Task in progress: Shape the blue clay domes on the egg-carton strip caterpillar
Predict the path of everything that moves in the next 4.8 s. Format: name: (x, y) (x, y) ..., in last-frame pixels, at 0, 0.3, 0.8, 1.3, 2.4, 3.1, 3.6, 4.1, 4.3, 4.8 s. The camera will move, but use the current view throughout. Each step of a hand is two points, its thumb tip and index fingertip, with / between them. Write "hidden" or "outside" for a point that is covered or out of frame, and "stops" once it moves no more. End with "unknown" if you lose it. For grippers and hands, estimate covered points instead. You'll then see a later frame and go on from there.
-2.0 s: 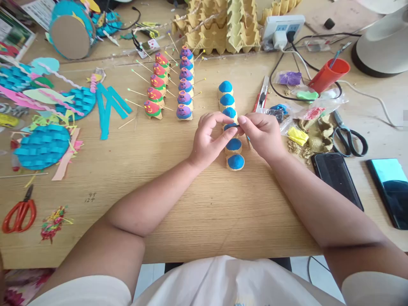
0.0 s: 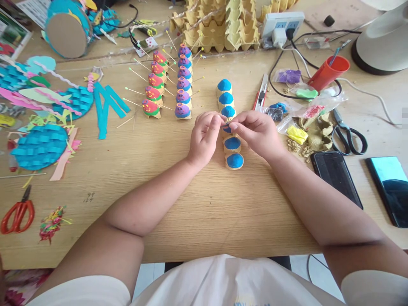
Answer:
thin black clay strip: (227, 123) (230, 123) (234, 123) (228, 121) (229, 124) (235, 123) (230, 123) (232, 123) (235, 124) (237, 124)
left hand: (218, 118)/(225, 126) (222, 124)/(228, 121) (227, 121)/(225, 125) (216, 118)/(225, 123) (226, 122)/(225, 129) (232, 125)/(230, 125) (228, 121)/(225, 128) (221, 121)/(226, 122) (232, 132)/(229, 120) (230, 124)/(227, 126)
right hand: (227, 127)/(229, 128) (231, 119)/(233, 132) (248, 108)/(229, 125) (230, 125)/(233, 128) (228, 127)/(229, 126) (240, 113)/(233, 131) (229, 128)/(229, 124) (234, 114)/(235, 130) (234, 114)/(234, 130) (245, 105)/(232, 129)

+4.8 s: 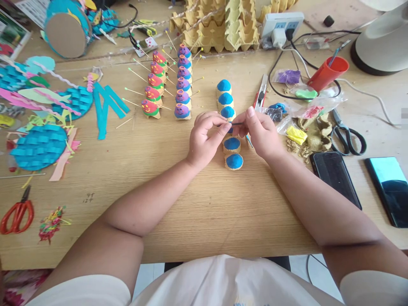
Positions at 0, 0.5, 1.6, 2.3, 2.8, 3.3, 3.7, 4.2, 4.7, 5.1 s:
thin black clay strip: (237, 124) (230, 121) (229, 123) (234, 156) (236, 169) (236, 171) (233, 168) stops
left hand: (229, 124)/(227, 126) (210, 115)/(224, 122) (226, 122)/(224, 127) (230, 160)/(226, 151) (234, 169)/(231, 163) (232, 172)/(230, 166) (225, 170)/(226, 170) stops
right hand: (245, 105)/(231, 129) (233, 116)/(236, 128) (231, 125)/(232, 122) (235, 161)/(239, 158) (237, 176)/(238, 170) (239, 177)/(241, 170) (238, 173)/(237, 171) (239, 170)/(239, 169) stops

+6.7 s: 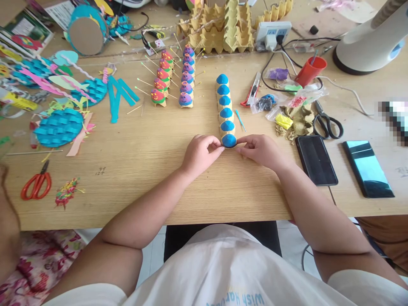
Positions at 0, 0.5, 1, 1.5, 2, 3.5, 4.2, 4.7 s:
left hand: (221, 147)/(219, 148) (220, 145)/(219, 147) (228, 145)/(219, 142) (226, 141)/(223, 145) (226, 140)/(223, 145) (223, 140)/(223, 145) stops
right hand: (238, 150)/(231, 146) (230, 146)/(233, 146) (231, 146)/(238, 144) (231, 150)/(232, 146) (234, 145)/(238, 149) (239, 140)/(244, 153) (240, 136)/(242, 150) (238, 141)/(243, 152)

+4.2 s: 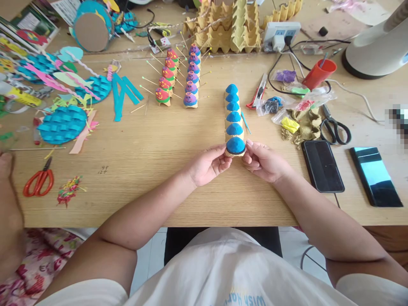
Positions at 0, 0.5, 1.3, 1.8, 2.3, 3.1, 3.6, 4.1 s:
left hand: (227, 144)/(229, 148) (226, 142)/(227, 147) (231, 144)/(228, 149) (230, 142)/(228, 149) (233, 149)/(229, 152) (236, 150)/(228, 153) (237, 152)/(227, 155) (234, 149)/(230, 153)
right hand: (247, 140)/(248, 154) (245, 145)/(248, 156) (244, 147)/(246, 155) (243, 150)/(243, 153) (240, 148)/(241, 153) (236, 150)/(237, 154) (236, 150)/(237, 156) (240, 150)/(242, 156)

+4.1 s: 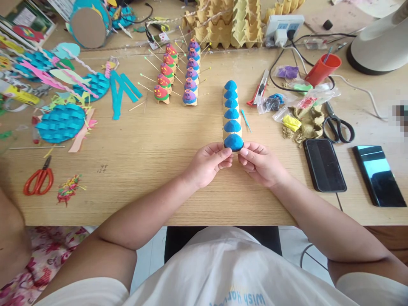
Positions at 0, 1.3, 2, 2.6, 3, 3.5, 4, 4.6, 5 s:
egg-carton strip with blue clay domes: (232, 115) (228, 112) (224, 108) stops
thin black clay strip: (235, 150) (230, 145) (227, 141) (224, 139) (223, 138) (225, 137) (221, 138) stops
thin blue sculpting tool: (245, 121) (245, 121) (245, 121) (242, 123) (249, 113) (258, 112) (246, 130) stops
left hand: (234, 148)/(229, 152) (225, 137)/(223, 142) (221, 135)/(222, 137) (219, 132)/(220, 135) (216, 129)/(218, 134) (220, 134)/(220, 135) (217, 136)/(220, 134) (219, 134)/(218, 133) (217, 132)/(217, 135)
right hand: (240, 149)/(242, 155) (247, 134)/(243, 146) (252, 129)/(253, 131) (242, 125)/(237, 122) (249, 116)/(247, 112) (261, 103)/(259, 113) (238, 127)/(235, 136) (229, 136)/(234, 137) (233, 132)/(236, 134)

